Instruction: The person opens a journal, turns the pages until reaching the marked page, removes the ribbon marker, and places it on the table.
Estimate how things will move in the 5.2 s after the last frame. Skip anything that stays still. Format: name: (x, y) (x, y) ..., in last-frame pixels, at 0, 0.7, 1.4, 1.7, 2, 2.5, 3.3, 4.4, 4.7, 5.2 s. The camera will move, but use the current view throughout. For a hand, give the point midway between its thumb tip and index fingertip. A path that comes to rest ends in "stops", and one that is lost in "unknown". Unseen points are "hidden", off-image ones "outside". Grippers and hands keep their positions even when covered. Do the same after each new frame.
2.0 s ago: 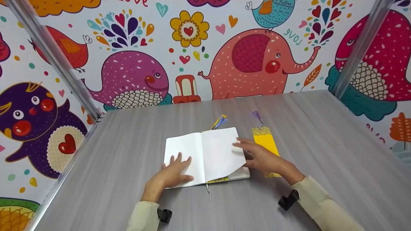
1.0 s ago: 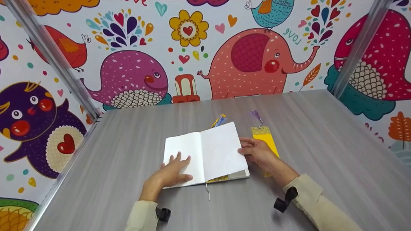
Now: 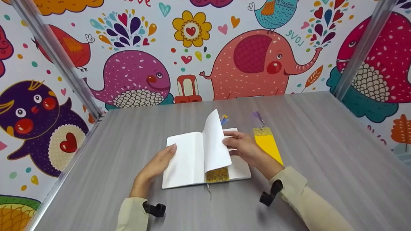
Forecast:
yellow bookmark with blue tassel: (218, 174) (218, 174) (218, 174) (218, 174) (218, 174) (218, 174) (218, 174) (215, 157) stops
left hand: (174, 149) (164, 141) (168, 147) (175, 153) (184, 162) (187, 167) (188, 168) unknown
right hand: (222, 139) (203, 151) (200, 169) (200, 171) (201, 171) (201, 171) (202, 162) (219, 144) (218, 147) (218, 151)

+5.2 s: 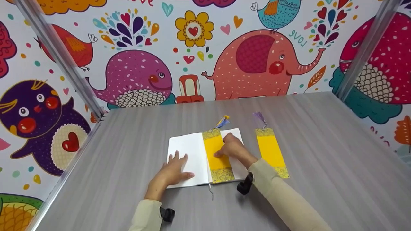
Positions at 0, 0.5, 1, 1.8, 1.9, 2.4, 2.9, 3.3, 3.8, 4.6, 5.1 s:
yellow bookmark with blue tassel: (217, 155) (218, 155) (225, 151) (267, 128) (271, 127) (287, 115) (289, 120) (294, 138) (299, 150) stops
right hand: (220, 151) (221, 154) (229, 144) (271, 124) (275, 123) (292, 112) (295, 118) (299, 135) (302, 147) (306, 152) (304, 148)

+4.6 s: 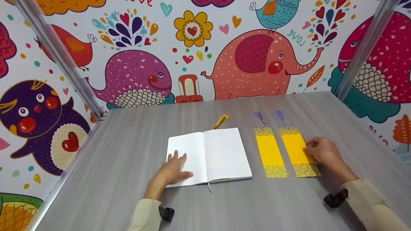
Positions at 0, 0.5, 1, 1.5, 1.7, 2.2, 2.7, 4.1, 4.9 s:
right hand: (305, 151) (302, 147) (285, 140) (263, 147) (254, 151) (236, 161) (227, 169) (231, 173) (238, 170)

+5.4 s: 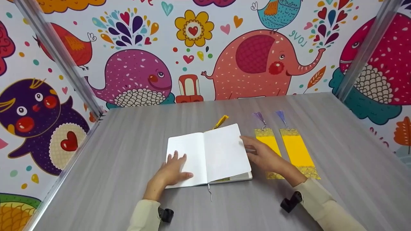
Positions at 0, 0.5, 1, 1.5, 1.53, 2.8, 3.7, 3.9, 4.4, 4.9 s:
right hand: (242, 149) (246, 144) (241, 148) (236, 143) (235, 143) (199, 178) unknown

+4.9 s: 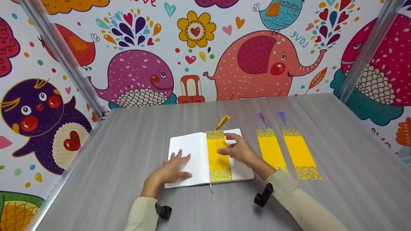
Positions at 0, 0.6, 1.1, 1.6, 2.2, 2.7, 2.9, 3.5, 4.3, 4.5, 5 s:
yellow bookmark with orange tassel: (219, 156) (218, 155) (218, 154) (218, 156) (233, 143) (271, 134) (290, 129) (305, 116) (316, 134) (319, 141) (322, 148)
right hand: (220, 145) (218, 148) (219, 151) (220, 154) (236, 137) (274, 127) (292, 123) (312, 113) (324, 132) (326, 140) (329, 149)

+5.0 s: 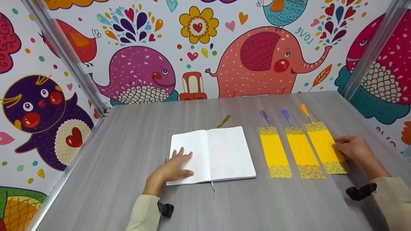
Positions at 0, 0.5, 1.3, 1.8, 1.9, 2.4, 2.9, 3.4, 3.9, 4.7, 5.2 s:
right hand: (333, 148) (331, 148) (290, 132) (259, 142) (252, 146) (231, 166) (235, 175) (237, 174) (240, 170) (248, 143) (244, 148)

